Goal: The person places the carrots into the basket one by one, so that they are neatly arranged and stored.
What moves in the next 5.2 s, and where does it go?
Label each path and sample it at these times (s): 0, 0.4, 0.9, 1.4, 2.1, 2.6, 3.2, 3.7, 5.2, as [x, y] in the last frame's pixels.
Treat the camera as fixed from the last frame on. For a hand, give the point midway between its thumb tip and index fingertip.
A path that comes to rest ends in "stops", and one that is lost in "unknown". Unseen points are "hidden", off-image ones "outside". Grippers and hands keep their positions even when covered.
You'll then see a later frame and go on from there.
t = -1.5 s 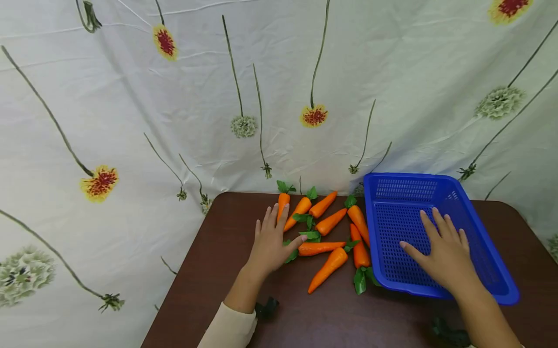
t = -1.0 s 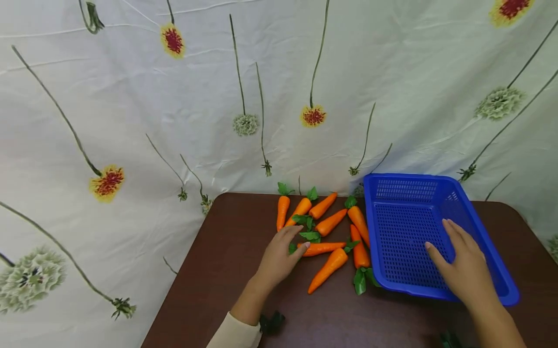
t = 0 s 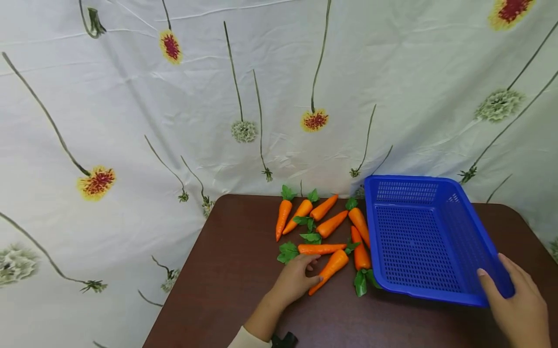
orange toy carrot with green leaves: [331, 268] [333, 267] [333, 266] [329, 261] [334, 236] [355, 224] [385, 219] [413, 228] [422, 272]
left hand: [312, 267] [316, 271] [315, 276] [310, 269] [316, 245] [336, 234] [364, 231] [388, 237] [400, 233]

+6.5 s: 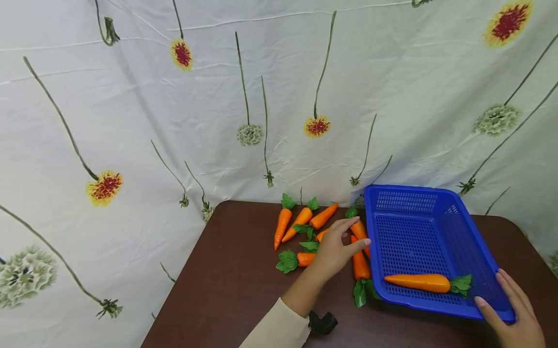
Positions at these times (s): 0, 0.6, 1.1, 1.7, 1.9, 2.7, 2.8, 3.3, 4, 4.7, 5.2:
orange toy carrot with green leaves: [307, 259] [307, 259] [307, 259] [307, 259] [321, 258] [319, 256] [319, 256] [319, 254] [320, 242] [336, 233] [351, 237]
left hand: [354, 227] [327, 229] [314, 237] [305, 245] [304, 249] [309, 257] [309, 256] [310, 255] [307, 245] [320, 236] [337, 239]

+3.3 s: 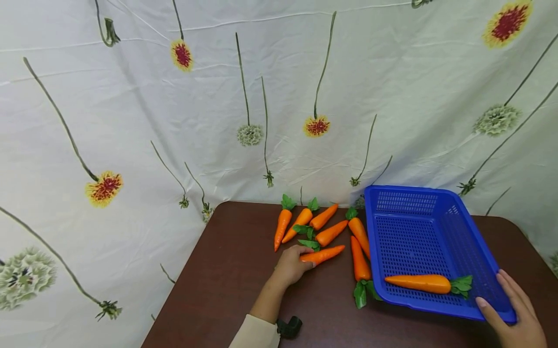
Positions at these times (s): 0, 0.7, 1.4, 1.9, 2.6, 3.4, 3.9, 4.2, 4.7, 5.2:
orange toy carrot with green leaves: [320, 255] [321, 242] [336, 233] [352, 238] [383, 248] [421, 269] [431, 280] [435, 297] stops
left hand: [310, 255] [308, 246] [320, 237] [337, 239] [365, 249] [393, 268] [406, 274] [399, 263] [392, 260] [368, 245]

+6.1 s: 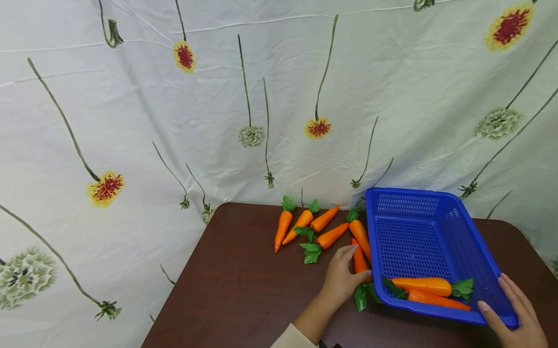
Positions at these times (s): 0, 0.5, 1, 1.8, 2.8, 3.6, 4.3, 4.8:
orange toy carrot with green leaves: [360, 261] [360, 261] [359, 260] [359, 256] [348, 237] [382, 238] [422, 258] [435, 272]
left hand: [353, 257] [350, 261] [350, 265] [348, 263] [334, 246] [360, 249] [390, 263] [400, 268]

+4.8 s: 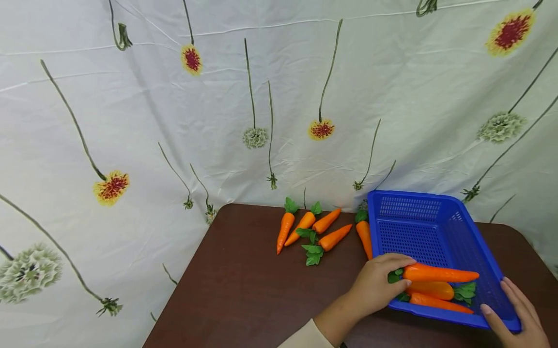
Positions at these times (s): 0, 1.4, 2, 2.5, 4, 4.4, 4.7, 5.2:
orange toy carrot with green leaves: [438, 275] [436, 300] stops
left hand: [402, 270] [389, 251] [360, 234] [334, 227] [315, 240] stops

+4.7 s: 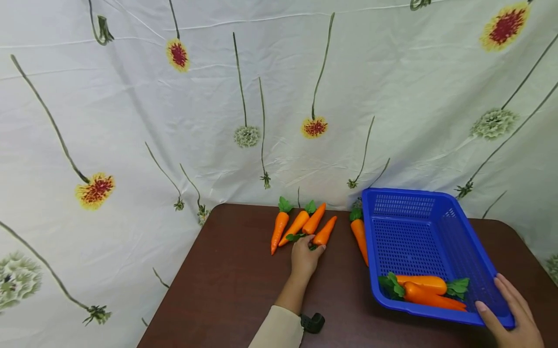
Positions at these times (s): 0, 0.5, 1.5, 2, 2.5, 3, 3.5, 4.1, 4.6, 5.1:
orange toy carrot with green leaves: [324, 232] [326, 232] [327, 217] [348, 218] [378, 229] [414, 251] [438, 269] [430, 285] stops
left hand: [310, 238] [309, 238] [307, 225] [325, 227] [351, 237] [383, 254] [404, 268] [408, 268] unknown

